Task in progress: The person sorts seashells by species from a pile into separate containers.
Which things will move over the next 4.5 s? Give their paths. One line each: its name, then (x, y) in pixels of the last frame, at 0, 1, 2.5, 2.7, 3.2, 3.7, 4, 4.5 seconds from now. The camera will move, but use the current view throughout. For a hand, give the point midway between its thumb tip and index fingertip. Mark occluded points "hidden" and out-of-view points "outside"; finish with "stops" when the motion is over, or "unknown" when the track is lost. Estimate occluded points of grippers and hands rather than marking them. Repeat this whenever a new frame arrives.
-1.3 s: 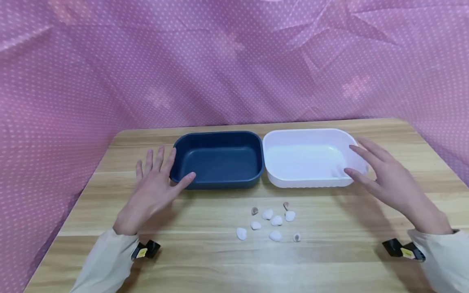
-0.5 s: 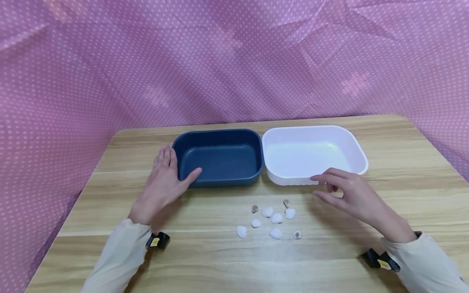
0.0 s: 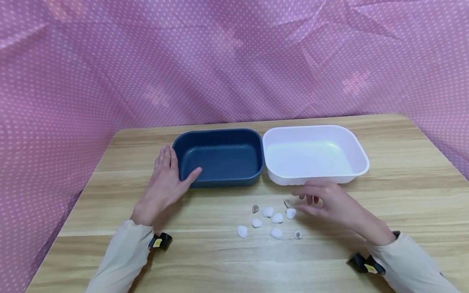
white ribbed seashell: (268, 212) (267, 211) (269, 204) (269, 204) (266, 205) (254, 197) (248, 189) (240, 176)
right hand: (292, 203) (263, 213) (264, 207) (265, 207) (260, 208) (249, 199) (243, 191) (235, 179)

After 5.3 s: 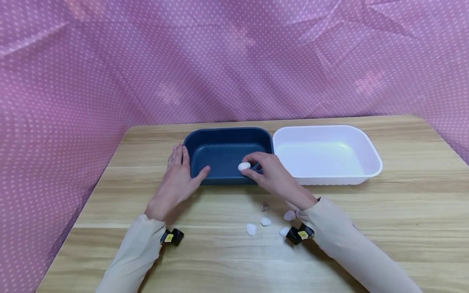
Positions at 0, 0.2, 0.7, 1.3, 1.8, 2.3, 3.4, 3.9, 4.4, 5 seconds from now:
right hand: (238, 168) (237, 165) (232, 165) (237, 166) (236, 165) (239, 157) (290, 207) (293, 214) (286, 216) (280, 211)

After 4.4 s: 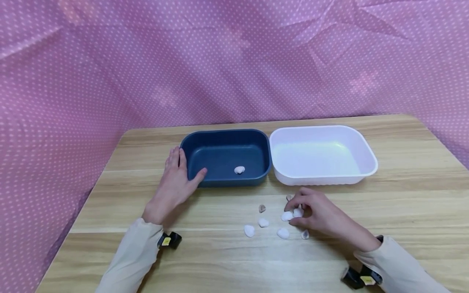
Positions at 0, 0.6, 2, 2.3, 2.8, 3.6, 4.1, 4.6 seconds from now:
white ribbed seashell: (287, 216) (280, 210) (235, 157) (232, 153) (230, 150) (232, 160) stops
right hand: (284, 216) (278, 212) (234, 159) (231, 155) (229, 152) (231, 151) (249, 157) (267, 182)

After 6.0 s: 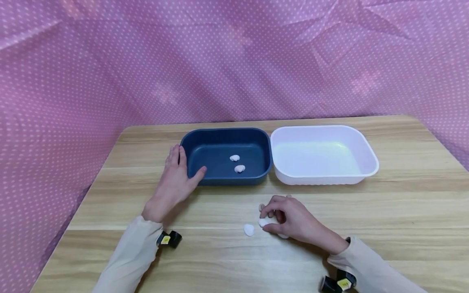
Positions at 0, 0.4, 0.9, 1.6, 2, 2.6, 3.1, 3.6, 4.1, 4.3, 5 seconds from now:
small white seashell: (263, 222) (264, 220) (258, 194) (240, 169) (228, 163) (221, 159) (221, 168) stops
right hand: (258, 223) (258, 222) (254, 196) (237, 169) (224, 164) (217, 161) (226, 160) (243, 169) (259, 187) (263, 194) (279, 233)

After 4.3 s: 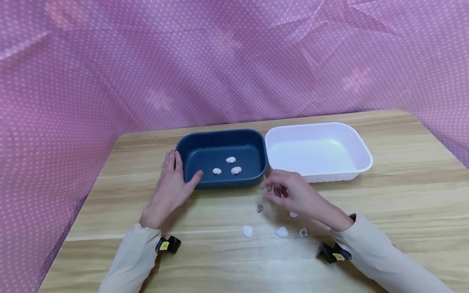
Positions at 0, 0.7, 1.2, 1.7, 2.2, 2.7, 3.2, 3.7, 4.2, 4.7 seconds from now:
white seashell: (282, 232) (282, 232) (280, 228) (275, 224) (271, 211) (266, 194) (256, 176) (252, 151) (250, 148) (247, 153)
right hand: (258, 194) (276, 233) (273, 229) (270, 225) (269, 213) (263, 197) (253, 178) (248, 152) (246, 150) (247, 147)

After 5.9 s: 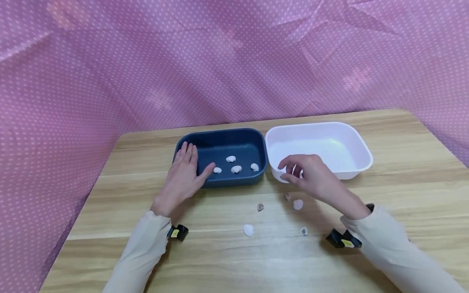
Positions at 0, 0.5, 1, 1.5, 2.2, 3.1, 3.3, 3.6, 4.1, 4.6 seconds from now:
round white seashell: (248, 230) (248, 230) (248, 230) (249, 231) (251, 231) (248, 213) (246, 204) (244, 192) (238, 173) (230, 156)
right hand: (278, 173) (255, 210) (247, 230) (244, 230) (247, 231) (245, 214) (244, 205) (241, 193) (235, 174) (229, 156)

